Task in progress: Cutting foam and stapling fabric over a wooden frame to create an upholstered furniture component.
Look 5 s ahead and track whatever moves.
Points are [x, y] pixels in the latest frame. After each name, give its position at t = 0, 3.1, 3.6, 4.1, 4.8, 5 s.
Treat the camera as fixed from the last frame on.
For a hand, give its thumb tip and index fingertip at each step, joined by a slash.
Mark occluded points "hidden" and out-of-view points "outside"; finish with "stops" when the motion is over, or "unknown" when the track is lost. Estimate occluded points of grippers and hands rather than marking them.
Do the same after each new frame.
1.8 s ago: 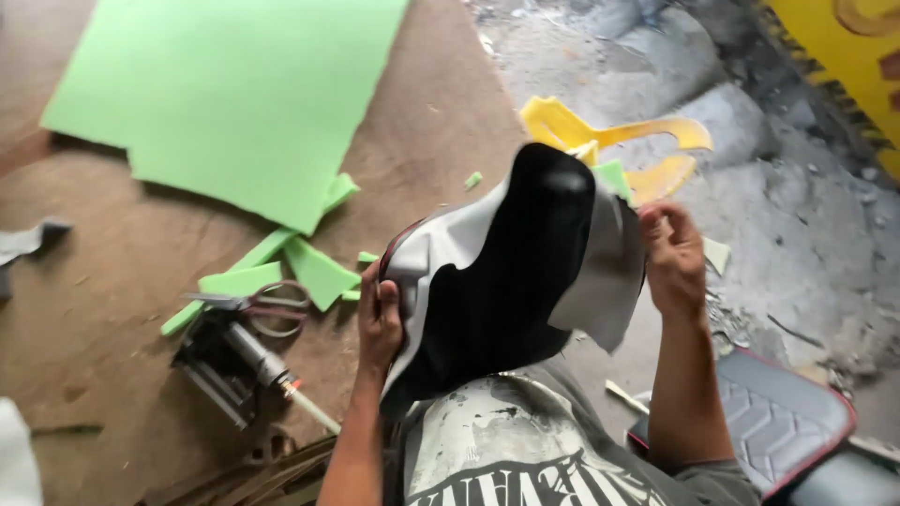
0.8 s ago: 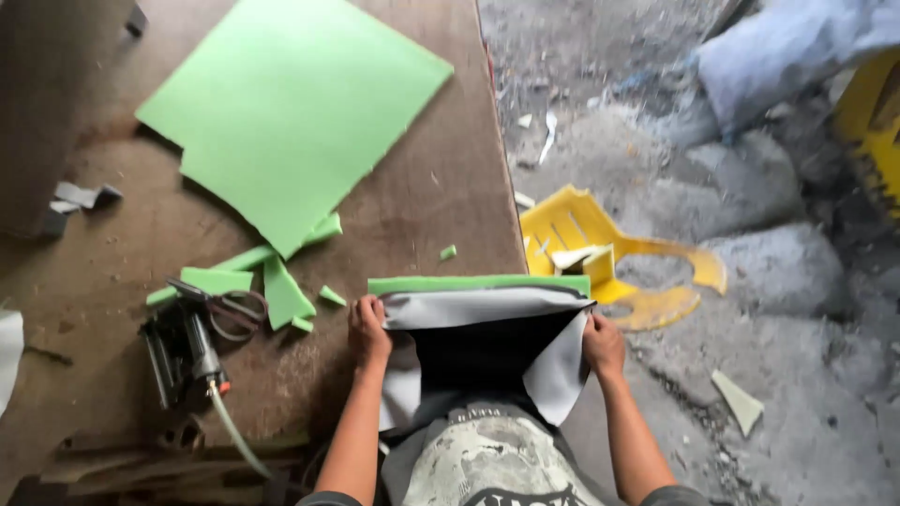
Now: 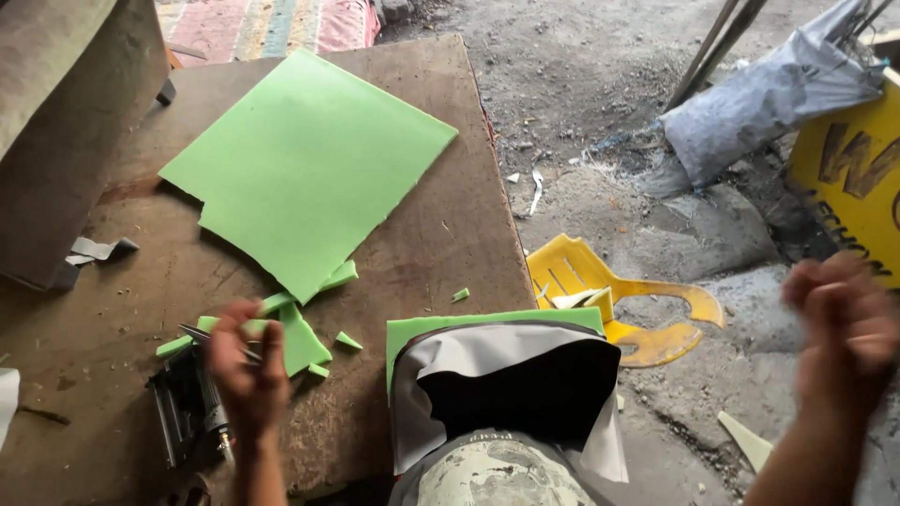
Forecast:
black vinyl cover with red piping: [506, 387] [487, 372] [500, 380] [530, 393] [557, 331] [577, 341]
wooden frame padded with green foam: [492, 320] [492, 320] [494, 311] [517, 323] [540, 295] [542, 290]
left hand: [276, 329]/[257, 312] [406, 344]/[397, 334] [397, 332]/[383, 332] [391, 342]/[378, 341] [476, 323]/[477, 309] [566, 339]/[566, 326]
right hand: [825, 288]/[796, 280] [677, 341]/[685, 312] [589, 316]/[600, 320] [621, 351]/[596, 348] [588, 368]/[584, 359] [582, 351]/[593, 331]

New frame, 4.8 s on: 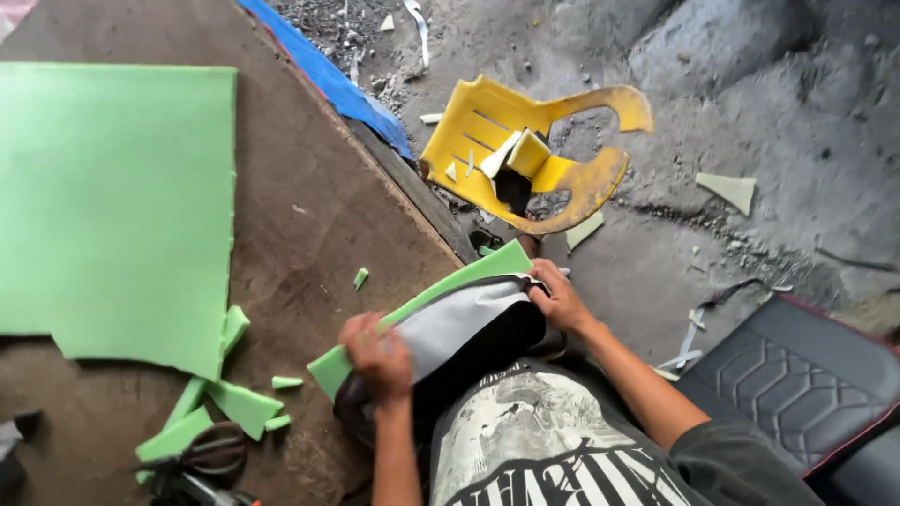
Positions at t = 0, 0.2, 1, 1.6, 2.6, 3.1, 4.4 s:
black vinyl cover with red piping: [453, 344] [470, 354] [469, 343] [474, 343] [482, 343] [476, 341] [505, 332]
wooden frame padded with green foam: [419, 306] [406, 320] [400, 321] [400, 327] [401, 334] [387, 341] [493, 269]
left hand: [389, 332]/[380, 321] [490, 289]/[485, 275] [496, 282]/[493, 272] [497, 294]/[495, 289] [491, 282]/[486, 280] [490, 280]/[485, 269] [486, 284]/[492, 271]
right hand: [530, 293]/[523, 284] [514, 286]/[518, 254] [513, 279]/[514, 262] [539, 313]/[547, 310] [540, 313]/[548, 281] [516, 275]/[514, 261] [502, 273]/[500, 271]

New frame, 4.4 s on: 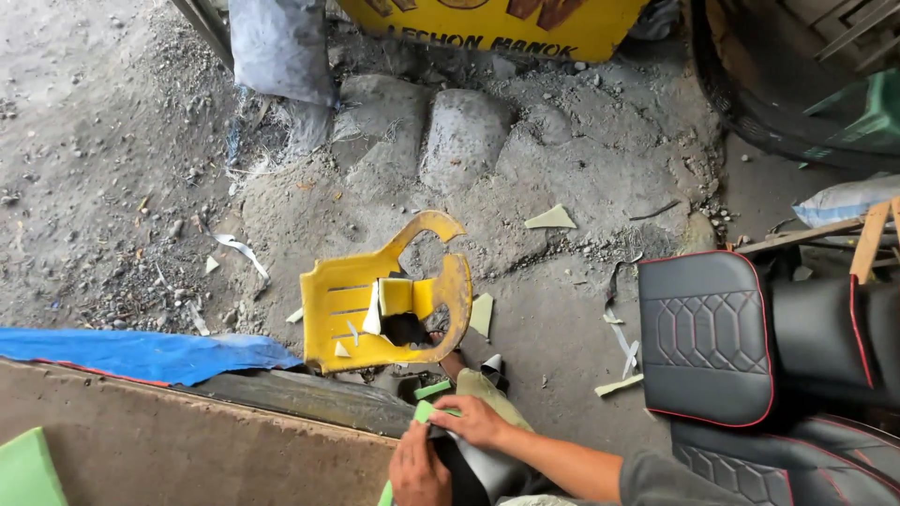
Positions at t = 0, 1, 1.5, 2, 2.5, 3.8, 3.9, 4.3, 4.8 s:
black vinyl cover with red piping: [471, 468] [454, 470] [460, 463] [473, 462] [458, 469] [423, 480] [426, 482] [426, 480] [406, 492]
wooden frame padded with green foam: [419, 419] outside outside outside outside [326, 410] [342, 389] [347, 395] [335, 415]
left hand: [423, 438]/[420, 421] [432, 427]/[437, 420] [428, 409]/[434, 411] [427, 407]/[430, 416] [414, 407]/[413, 408] [315, 454]/[273, 458] [323, 427]/[285, 423] [331, 427]/[291, 428] [283, 446]/[280, 458]
right hand: [430, 415]/[429, 413] [459, 420]/[459, 410] [462, 395]/[469, 404] [466, 409]/[471, 419] [440, 443]/[429, 419] [492, 405]/[501, 395] [500, 427]/[511, 418] [366, 397]/[358, 364] [312, 406]/[306, 385]

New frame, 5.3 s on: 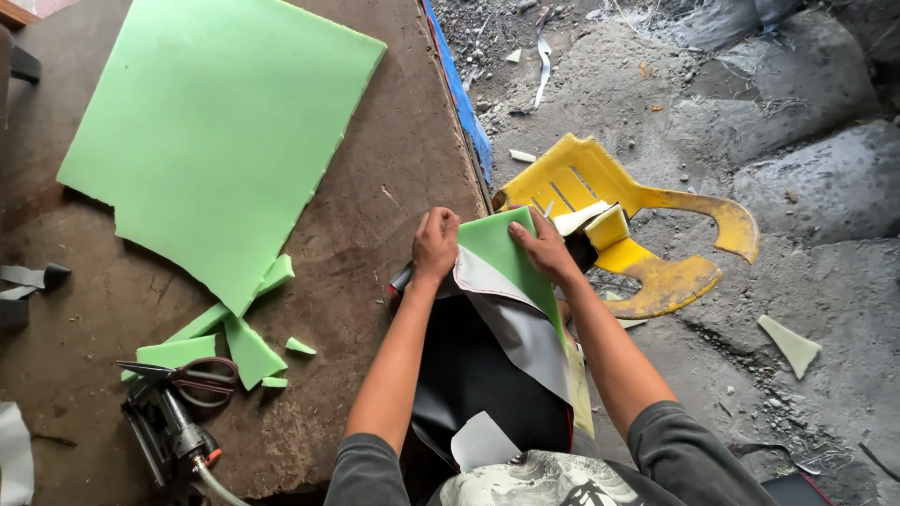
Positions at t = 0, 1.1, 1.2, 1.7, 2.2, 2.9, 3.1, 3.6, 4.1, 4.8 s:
black vinyl cover with red piping: [492, 358] [491, 343] [493, 341] [495, 337] [491, 332] [496, 335] [495, 336] [501, 337] [497, 332] [495, 321]
wooden frame padded with green foam: [509, 256] [527, 222] [529, 217] [534, 214] [534, 211] [540, 215] [545, 216] [550, 217] [554, 214] [561, 213]
left hand: [451, 221]/[451, 221] [507, 234]/[506, 222] [510, 230]/[506, 221] [529, 222]/[515, 218] [529, 212]/[511, 215] [536, 215]/[517, 211] [543, 221]/[524, 215] [546, 218]/[530, 211] [532, 238]/[546, 215] [531, 228]/[548, 218]
right hand: [503, 225]/[507, 213] [523, 217]/[522, 213] [533, 215]/[527, 215] [534, 212]/[529, 203] [542, 200]/[536, 201] [539, 217]/[540, 219] [548, 222]/[551, 228] [555, 219]/[556, 227] [556, 216]/[563, 211] [561, 233]/[560, 227]

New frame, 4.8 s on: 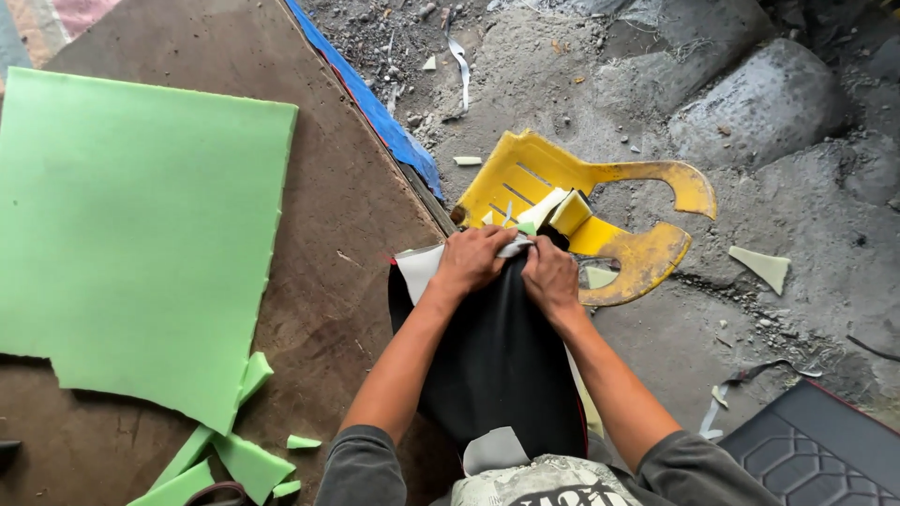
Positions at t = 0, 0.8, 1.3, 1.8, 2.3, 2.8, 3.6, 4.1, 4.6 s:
black vinyl cover with red piping: [495, 358] [509, 345] [505, 340] [502, 334] [496, 332] [500, 406] outside outside outside
left hand: [502, 255]/[516, 240] [509, 233]/[494, 229] [499, 219]/[499, 211] [521, 224]/[507, 240] [467, 242]/[459, 233] [438, 348]/[424, 306] outside outside outside
right hand: [532, 250]/[529, 243] [522, 248]/[517, 246] [517, 218]/[496, 237] [523, 223]/[503, 235] [506, 231]/[487, 238] [518, 283]/[496, 281] outside outside outside

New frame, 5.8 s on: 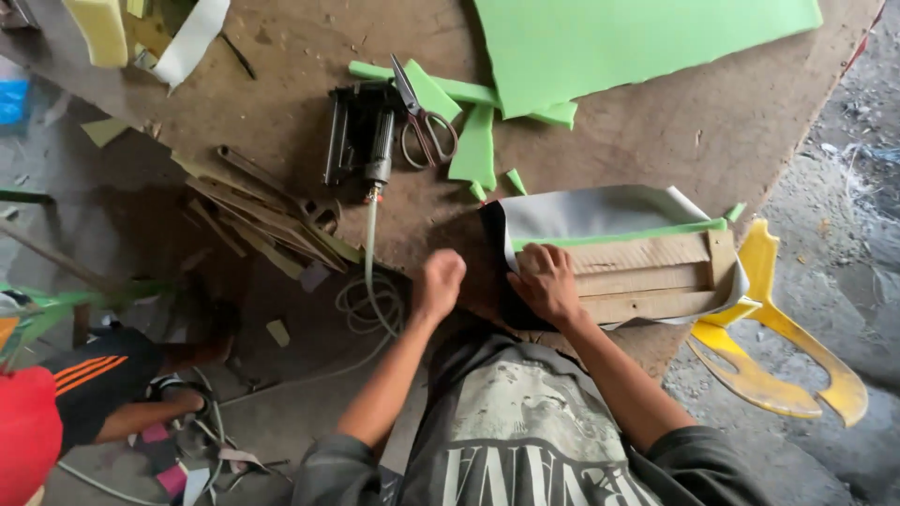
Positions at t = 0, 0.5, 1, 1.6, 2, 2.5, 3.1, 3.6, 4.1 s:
pneumatic staple gun: [360, 136] [359, 129] [421, 276] [496, 316] [489, 330] [265, 199] [259, 85] [348, 181] [459, 264]
left hand: [460, 255]/[456, 252] [368, 160]/[335, 121] [437, 304]/[435, 305] [480, 353]/[474, 360] [473, 361]/[466, 364] [285, 228]/[259, 216] [285, 116]/[244, 104] [364, 213]/[351, 226] [442, 291]/[432, 293]
right hand: [505, 276]/[521, 265] [502, 273]/[515, 258] [506, 272]/[519, 257] [507, 270]/[523, 264] [507, 269]/[522, 271] [510, 267]/[531, 261] [496, 255]/[527, 248] [508, 240]/[524, 249] [512, 238]/[529, 252]

